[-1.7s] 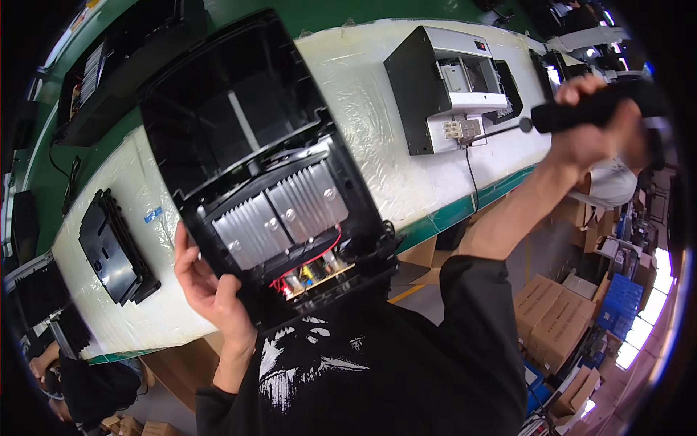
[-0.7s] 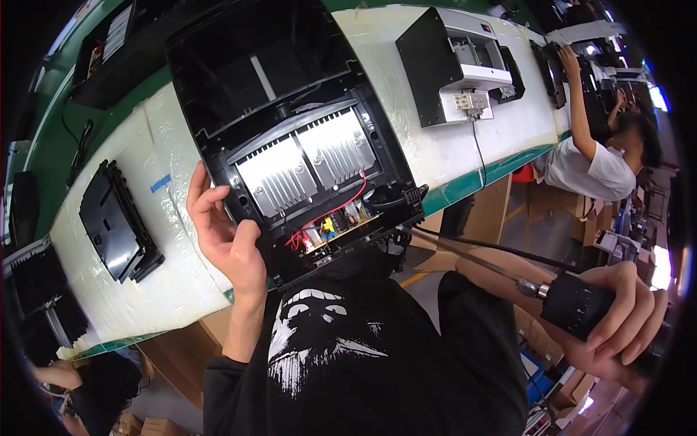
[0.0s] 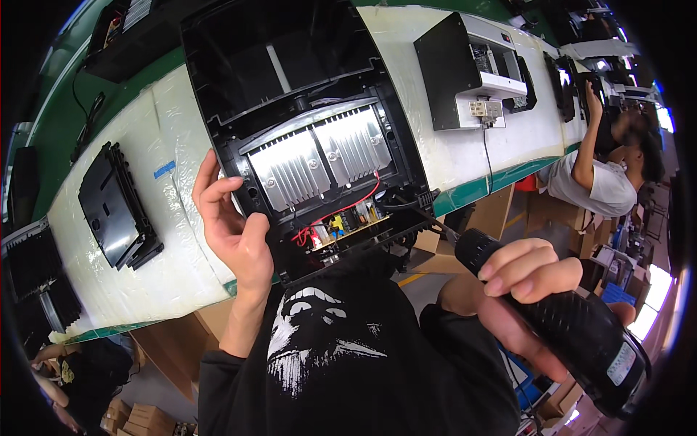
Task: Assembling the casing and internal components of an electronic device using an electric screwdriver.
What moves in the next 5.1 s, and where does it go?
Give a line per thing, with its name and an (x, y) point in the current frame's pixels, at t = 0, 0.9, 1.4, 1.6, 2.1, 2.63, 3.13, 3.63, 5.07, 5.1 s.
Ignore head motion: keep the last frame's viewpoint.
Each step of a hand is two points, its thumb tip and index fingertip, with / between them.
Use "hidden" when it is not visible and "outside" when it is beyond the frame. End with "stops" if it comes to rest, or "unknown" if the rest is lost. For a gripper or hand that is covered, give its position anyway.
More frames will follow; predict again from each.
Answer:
black device casing with heat sinks: (307, 129) (304, 129) (306, 131) (304, 129) (298, 124) (306, 121) (304, 128) (309, 128) (291, 129) (291, 130)
black electric screwdriver: (550, 311) (543, 292) (539, 278) (542, 280) (611, 301) (605, 206) (578, 53) (650, 296) (385, 370) (384, 370)
right hand: (559, 402)/(643, 303) (548, 382)/(586, 261) (545, 358)/(621, 259) (544, 356)/(621, 257) (630, 356)/(652, 291) (624, 263)/(612, 185) (603, 44)/(574, 36) unknown

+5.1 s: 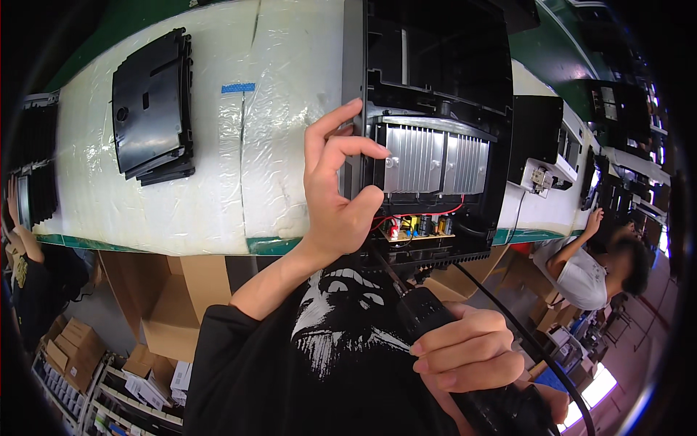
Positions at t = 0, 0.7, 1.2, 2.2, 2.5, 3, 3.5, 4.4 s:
black device casing with heat sinks: (430, 125) (430, 118) (428, 124) (407, 131) (402, 133) (414, 140) (415, 141) (406, 138)
black electric screwdriver: (468, 365) (456, 351) (463, 354) (602, 283) (631, 217) (637, 239) (660, 227) (612, 173)
right hand: (409, 371)/(433, 374) (426, 363)/(418, 357) (440, 364)/(427, 354) (603, 328)/(610, 269) (651, 241)/(634, 198) (661, 259)/(644, 222) unknown

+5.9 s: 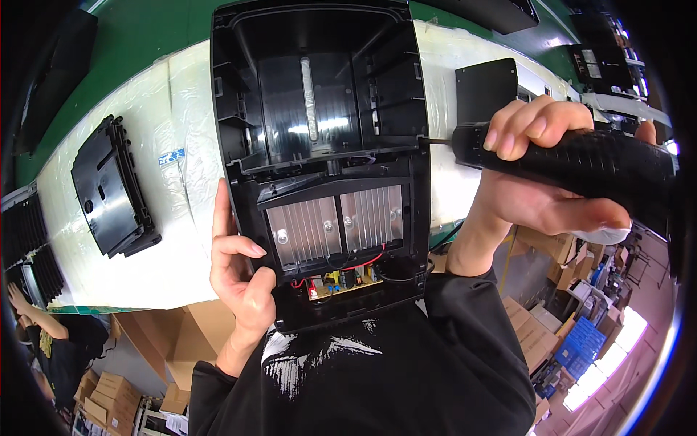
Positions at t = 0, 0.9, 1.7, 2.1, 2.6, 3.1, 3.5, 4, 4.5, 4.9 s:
black device casing with heat sinks: hidden (316, 170) (319, 166) (320, 168) (328, 167) (321, 211) (310, 215) (305, 218) (307, 221) (308, 224)
black electric screwdriver: (566, 161) (642, 261) (617, 231) (627, 144) (645, 224) hidden (611, 37) (447, 2) (403, 39) (435, 35)

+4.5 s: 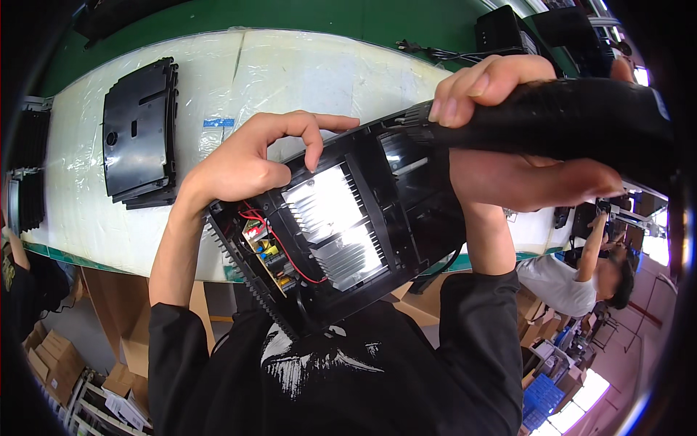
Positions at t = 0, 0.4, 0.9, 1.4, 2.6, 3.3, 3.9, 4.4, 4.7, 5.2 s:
black device casing with heat sinks: (359, 213) (360, 216) (355, 225) (372, 168) (397, 148) (391, 152) (392, 151) (389, 153) (390, 149) (381, 153)
black electric screwdriver: (539, 118) (529, 112) (541, 87) (607, 298) (584, 186) (575, 239) (547, 316) (543, 307) (545, 313) (566, 359)
bundled black power cord: hidden hidden hidden (294, 278) (259, 105) stops
left hand: (284, 178)/(297, 163) (285, 175)/(295, 168) (285, 172)/(339, 129) (313, 70)/(379, 83) (392, 280)/(425, 256) (360, 282)/(389, 255) (358, 282)/(391, 253) (359, 285)/(392, 257) (363, 282)/(394, 256) (343, 283)/(348, 266)
right hand: (617, 247)/(469, 64) (604, 226)/(581, 34) (596, 192)/(544, 20) (609, 368)/(626, 304) (607, 181)/(590, 171) unknown

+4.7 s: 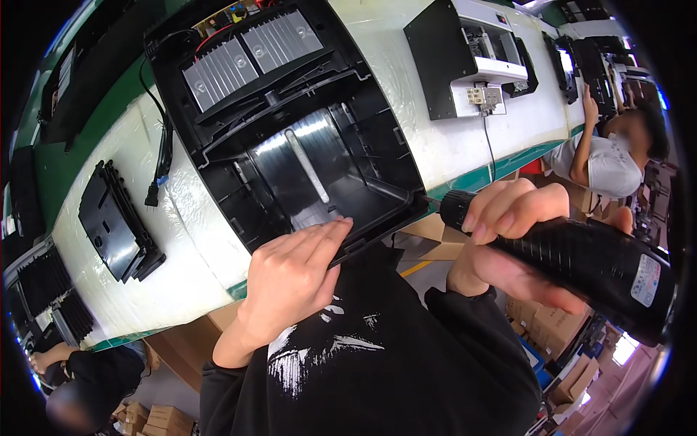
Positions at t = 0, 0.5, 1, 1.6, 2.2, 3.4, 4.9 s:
black device casing with heat sinks: (283, 120) (289, 127) (297, 123) (321, 112) (331, 97) (333, 107) (309, 111)
black electric screwdriver: (555, 249) (623, 282) (618, 188) (596, 70) (628, 338) (476, 348) (534, 132)
bundled black power cord: (162, 158) (162, 158) (162, 158) (162, 158) (162, 158) (162, 158) (180, 135)
left hand: (328, 264)/(343, 225) (316, 269)/(306, 254) (339, 260)/(330, 247) (335, 266)/(328, 244) (344, 260)/(334, 242) (340, 264)/(331, 239) (183, 162)/(169, 140)
right hand: (582, 345)/(557, 255) (629, 348)/(638, 275) (640, 238)/(617, 158) unknown

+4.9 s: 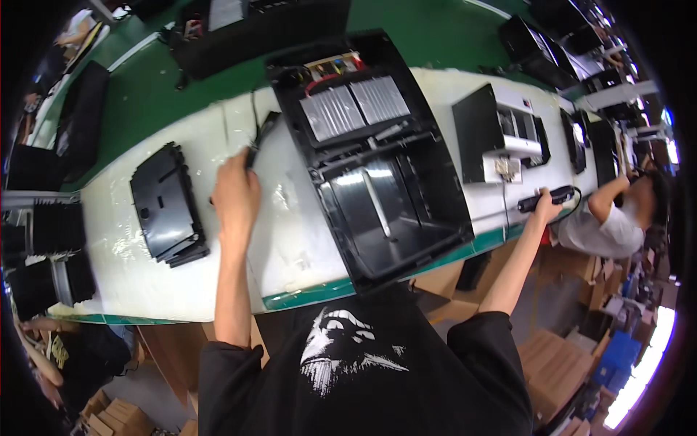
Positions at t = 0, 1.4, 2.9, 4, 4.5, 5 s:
black device casing with heat sinks: (370, 158) (488, 15) (463, 1) stops
black electric screwdriver: (544, 199) (523, 189) stops
black device casing with heat sinks: (259, 27) (259, 27) (304, 7) (333, 125) (342, 113) (342, 113)
bundled black power cord: (256, 147) hidden (489, 53) stops
bundled black power cord: (174, 54) (174, 54) (221, 44) (288, 237) (315, 278) (480, 128)
left hand: (253, 172)/(244, 149) (419, 38)/(451, 40) (239, 42)/(240, 24) (374, 292)/(383, 261) (304, 287)/(309, 267) (336, 161)/(366, 141)
right hand: (543, 187)/(552, 192) (422, 80)/(450, 36) (344, 182)/(356, 158) (392, 167)/(411, 127) (385, 171)/(401, 122) (448, 140)/(388, 130)

